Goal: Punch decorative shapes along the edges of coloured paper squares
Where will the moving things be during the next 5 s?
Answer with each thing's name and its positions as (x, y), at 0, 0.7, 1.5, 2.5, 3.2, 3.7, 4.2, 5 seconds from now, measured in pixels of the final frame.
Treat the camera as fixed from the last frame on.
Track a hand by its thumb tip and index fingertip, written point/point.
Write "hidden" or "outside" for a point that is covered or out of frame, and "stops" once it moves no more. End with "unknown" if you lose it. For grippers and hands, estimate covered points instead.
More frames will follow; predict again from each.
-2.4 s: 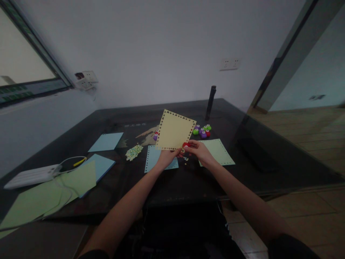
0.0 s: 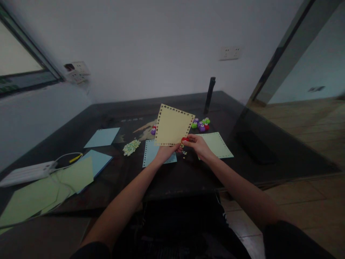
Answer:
yellow punched paper square: (174, 126) (172, 121) (173, 123) (172, 125) (173, 125) (167, 123) (165, 122) (163, 122)
left hand: (181, 144)/(182, 148) (180, 142)/(180, 146) (180, 141)/(180, 142) (178, 138)/(178, 134) (178, 138)/(178, 136) (173, 135)/(171, 132) (172, 136)/(174, 134) (172, 134)/(176, 135)
right hand: (182, 143)/(183, 140) (182, 141)/(184, 140) (182, 141)/(183, 139) (180, 143)/(180, 139) (180, 144)/(180, 139) (182, 140)/(181, 137) (191, 129)/(184, 136) (185, 137)/(183, 138)

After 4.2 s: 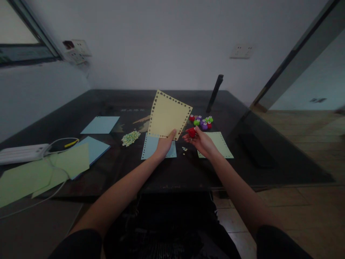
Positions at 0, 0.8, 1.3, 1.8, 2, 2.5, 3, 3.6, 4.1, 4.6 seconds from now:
yellow punched paper square: (168, 116) (167, 115) (171, 113) (172, 115) (175, 115) (184, 117) (191, 121) (215, 127) (213, 144) (212, 145)
red craft punch: (191, 132) (188, 136) (200, 125) (197, 122) (197, 125) hidden hidden hidden (197, 127) (197, 127)
left hand: (175, 131)/(176, 129) (175, 129)/(178, 130) (176, 131)/(176, 136) (176, 130)/(175, 134) (176, 130)/(174, 134) (180, 132)/(177, 137) (177, 131)/(177, 133) (199, 137)/(202, 126) (200, 150)/(202, 148) (199, 151)/(202, 148)
right hand: (196, 126)/(187, 133) (188, 133)/(185, 134) (198, 126)/(197, 123) (194, 125)/(195, 122) (194, 127)/(196, 122) (202, 114)/(198, 121) (203, 125)/(204, 127) (226, 132)/(227, 129) (225, 146)/(226, 142) (224, 146)/(225, 140)

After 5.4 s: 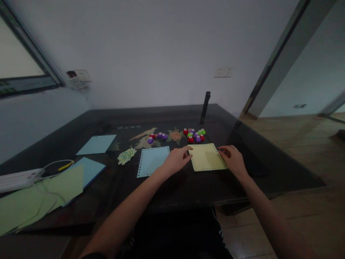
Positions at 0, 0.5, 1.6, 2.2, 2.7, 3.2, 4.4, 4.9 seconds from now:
blue punched paper square: (154, 160) (154, 160) (156, 158) (161, 138) (161, 135) (164, 135) (189, 128) (191, 131)
purple craft punch: (150, 140) (150, 140) (150, 140) hidden hidden hidden (148, 136) (172, 151)
left hand: (190, 155)/(193, 150) (148, 151)/(147, 145) (149, 153)/(146, 146) (150, 145)/(151, 146) (151, 146)/(152, 147) unknown
right hand: (219, 151)/(218, 149) (168, 151)/(168, 148) (165, 147)/(166, 144) (167, 143)/(168, 143) (166, 144)/(167, 141) (170, 145)/(171, 143) (188, 141)/(189, 137) (190, 144)/(191, 142)

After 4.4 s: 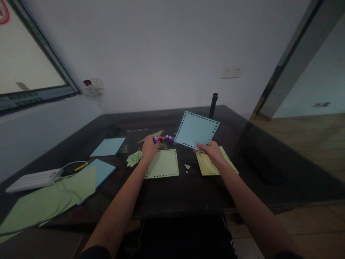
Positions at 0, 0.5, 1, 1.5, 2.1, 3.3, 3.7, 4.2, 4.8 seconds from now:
blue punched paper square: (196, 131) (199, 135) (198, 135) (198, 134) (197, 135) (194, 137) stops
purple craft punch: (156, 140) (180, 155) (179, 154) (179, 151) stops
left hand: (159, 141)/(155, 139) (180, 152)/(182, 150) stops
right hand: (196, 144)/(197, 141) (198, 148)/(198, 146) (197, 149)/(197, 145) (196, 149)/(197, 145) (195, 150)/(196, 146) (193, 152)/(195, 150) stops

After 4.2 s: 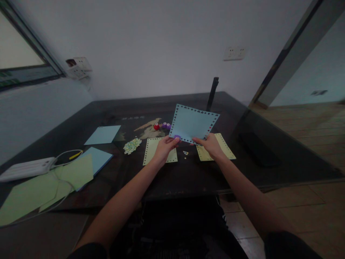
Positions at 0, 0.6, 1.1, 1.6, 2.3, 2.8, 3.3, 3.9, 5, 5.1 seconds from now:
blue punched paper square: (193, 124) (193, 124) (193, 124) (193, 124) (193, 124) (194, 124) (195, 124) (200, 126) (204, 124) (205, 123)
purple craft punch: (177, 138) (176, 138) (177, 138) (176, 138) (176, 138) (176, 138) (176, 137) (182, 140) (185, 144) (186, 145)
left hand: (180, 139)/(179, 137) (179, 139)/(179, 136) (180, 139)/(179, 136) (179, 139)/(179, 136) (179, 138)/(179, 136) (179, 138)/(178, 136) (180, 138)/(179, 135) (185, 141)/(184, 138) (189, 147)/(186, 139) (189, 149)/(187, 139)
right hand: (192, 139)/(193, 137) (192, 139)/(193, 137) (192, 139)/(192, 138) (192, 139)/(192, 138) (192, 140)/(192, 138) (192, 140)/(192, 138) (193, 141)/(194, 137) (198, 142)/(198, 140) (201, 139)/(202, 136) (202, 139)/(203, 135)

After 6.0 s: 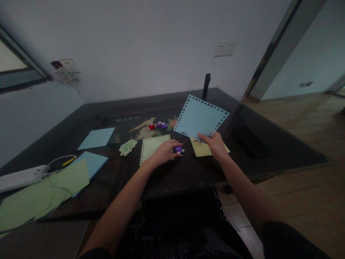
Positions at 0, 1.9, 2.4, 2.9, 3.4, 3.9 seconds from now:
blue punched paper square: (201, 119) (225, 116) (207, 126) (206, 127) (208, 139) (206, 143)
purple craft punch: (179, 150) (185, 123) stops
left hand: (181, 154)/(185, 145) (185, 123)/(185, 119) (191, 134)/(190, 135) (191, 136)/(189, 138) (196, 146)/(196, 145) (196, 147)/(197, 148)
right hand: (197, 135)/(198, 132) (225, 127)/(226, 126) (213, 134)/(213, 133) (217, 131)/(217, 131) (220, 138)/(220, 132) (219, 141)/(218, 135)

